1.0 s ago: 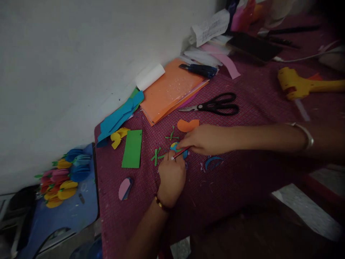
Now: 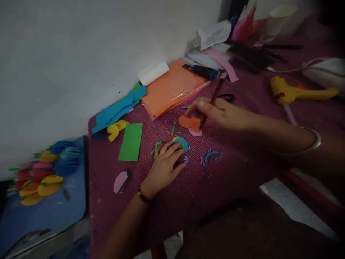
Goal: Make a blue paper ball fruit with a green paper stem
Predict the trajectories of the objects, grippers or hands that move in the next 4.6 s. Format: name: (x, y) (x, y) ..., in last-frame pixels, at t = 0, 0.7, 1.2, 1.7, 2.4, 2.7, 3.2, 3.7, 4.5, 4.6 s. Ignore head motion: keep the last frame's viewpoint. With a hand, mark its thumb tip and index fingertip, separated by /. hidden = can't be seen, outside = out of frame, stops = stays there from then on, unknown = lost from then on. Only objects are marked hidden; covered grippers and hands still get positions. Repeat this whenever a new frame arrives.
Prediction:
red pencil: (214, 98) (206, 133) (205, 135) (208, 131) (207, 136) (208, 133) (204, 137) (205, 136) stops
left hand: (183, 164)/(186, 151) (184, 165)/(187, 152) (183, 165)/(187, 152) (183, 164)/(186, 152) (182, 165)/(185, 153) (182, 165)/(185, 153) (183, 165)/(185, 152) (182, 165)/(185, 153) (181, 158)/(182, 147) (180, 155)/(182, 147)
right hand: (192, 112)/(186, 125) (186, 139)/(189, 141) (187, 142)/(191, 145) (189, 141)/(192, 145) (189, 143)/(192, 146) (189, 141)/(192, 144) (186, 142)/(189, 145) (187, 144)/(190, 147) (187, 138)/(186, 139) (187, 138)/(186, 140)

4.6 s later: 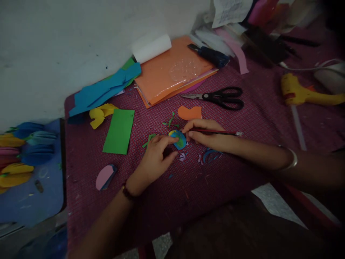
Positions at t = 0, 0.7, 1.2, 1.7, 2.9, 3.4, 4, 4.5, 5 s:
red pencil: (212, 132) (212, 122) (209, 125) (210, 127) (208, 129) (209, 129) (210, 129) (209, 131) (211, 128)
small green paper leaf: (180, 142) (182, 144) (181, 145) (178, 168) stops
left hand: (176, 151)/(179, 142) (177, 143)/(181, 141) (177, 143)/(178, 144) (175, 163)/(176, 168) stops
right hand: (188, 133)/(185, 135) (190, 125)/(188, 137) (188, 131)/(189, 140) (188, 131)/(189, 139) (186, 137)/(193, 144) (186, 134)/(192, 141) (188, 134)/(194, 140) (185, 135)/(189, 140) (186, 134)/(192, 141)

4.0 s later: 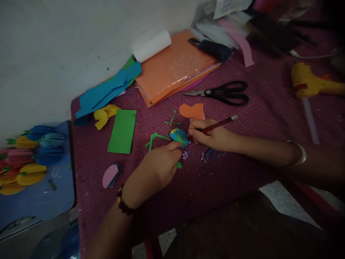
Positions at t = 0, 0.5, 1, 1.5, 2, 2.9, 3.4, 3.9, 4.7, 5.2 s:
red pencil: (212, 127) (212, 128) (213, 126) (211, 128) (211, 128) (215, 120) (213, 124) (205, 125) (210, 123) (206, 126)
small green paper leaf: (179, 165) (179, 165) (179, 165) hidden hidden (177, 143) (180, 143) stops
left hand: (175, 161)/(177, 166) (176, 162)/(180, 165) (175, 163)/(180, 165) (181, 161)/(182, 161) (178, 162)/(181, 163) (175, 138)/(177, 140) (174, 147)/(179, 143) (188, 161)/(184, 144) stops
right hand: (189, 132)/(196, 139) (186, 134)/(191, 139) (188, 133)/(194, 140) (188, 136)/(195, 141) (189, 134)/(195, 141) (191, 132)/(199, 138) (190, 131)/(190, 131) (185, 133)/(186, 136) (191, 135)/(193, 138) (187, 132)/(188, 136)

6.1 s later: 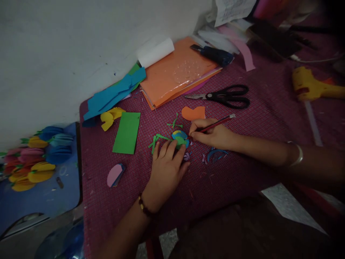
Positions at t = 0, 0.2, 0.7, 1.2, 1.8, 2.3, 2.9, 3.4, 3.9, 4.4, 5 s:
red pencil: (212, 126) (209, 128) (210, 126) (212, 125) (236, 107) (272, 131) (260, 129) (252, 126) (252, 126) (252, 126) hidden
small green paper leaf: (181, 141) (180, 142) (180, 142) (181, 142) (180, 141) (176, 142) (159, 148) (141, 153) (141, 153) (146, 156) (143, 156)
small green paper leaf: hidden hidden hidden hidden hidden hidden hidden (174, 149) (172, 146) (142, 149) hidden
left hand: (187, 161)/(186, 146) (186, 161)/(185, 146) (186, 161)/(185, 146) (187, 161)/(186, 147) (171, 145)/(180, 135) (174, 148)/(181, 143) (177, 147)/(180, 145) (140, 148)/(138, 146) (131, 146)/(138, 149) (137, 145)/(141, 146) (150, 158)/(149, 153)
right hand: (191, 134)/(195, 138) (189, 135)/(190, 139) (190, 135)/(191, 139) (191, 136)/(195, 140) (214, 112)/(206, 112) (252, 125)/(246, 125) (259, 119)/(239, 117) (184, 148)/(183, 147) (176, 149)/(177, 144) (149, 147)/(147, 147) (135, 120)/(134, 115)

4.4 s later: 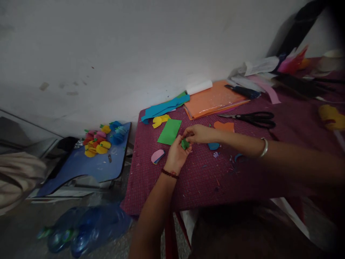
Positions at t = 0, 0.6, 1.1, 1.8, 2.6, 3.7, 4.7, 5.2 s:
small green paper leaf: (184, 145) (182, 145) (180, 144) (176, 132) (173, 123) stops
yellow paper scrap: (161, 120) (161, 120) (161, 120) (161, 120) (161, 120) (158, 120) (165, 108) (185, 127)
left hand: (181, 135)/(184, 136) (192, 141)/(189, 141) (181, 136)/(183, 138) (177, 124)/(179, 122) (191, 142)/(187, 143) (152, 122)/(153, 122) (164, 107)/(163, 109) (182, 123)/(182, 123)
right hand: (188, 139)/(185, 140) (177, 124)/(176, 121) (190, 121)/(188, 121) (239, 125)/(234, 131) (234, 132)/(227, 136) (236, 130)/(234, 135) (237, 122)/(230, 124) (182, 119)/(177, 121)

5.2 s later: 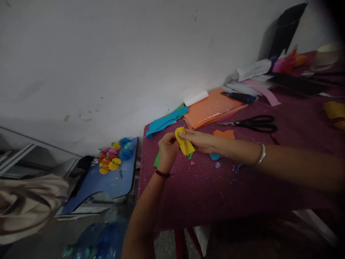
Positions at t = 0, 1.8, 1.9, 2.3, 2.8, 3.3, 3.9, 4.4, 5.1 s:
yellow paper scrap: (184, 142) (174, 122) (172, 122) hidden hidden hidden hidden hidden hidden
thin green paper stem strips: (194, 150) (194, 150) (194, 150) (194, 150) (194, 150) (194, 150) (194, 150) (194, 149) (191, 140)
left hand: (180, 138)/(180, 138) (167, 125)/(170, 122) (166, 124)/(169, 122) (164, 126)/(168, 126) (171, 141)/(174, 141) (172, 139)/(172, 140) (183, 138)/(185, 134) (192, 154)/(189, 155) (190, 145)/(189, 140)
right hand: (178, 135)/(175, 137) (180, 125)/(176, 125) (178, 126)/(175, 125) (165, 128)/(165, 125) (203, 126)/(200, 125) (235, 134)/(226, 133) (244, 135)/(235, 136) (244, 136)/(235, 137) (241, 138)/(232, 139)

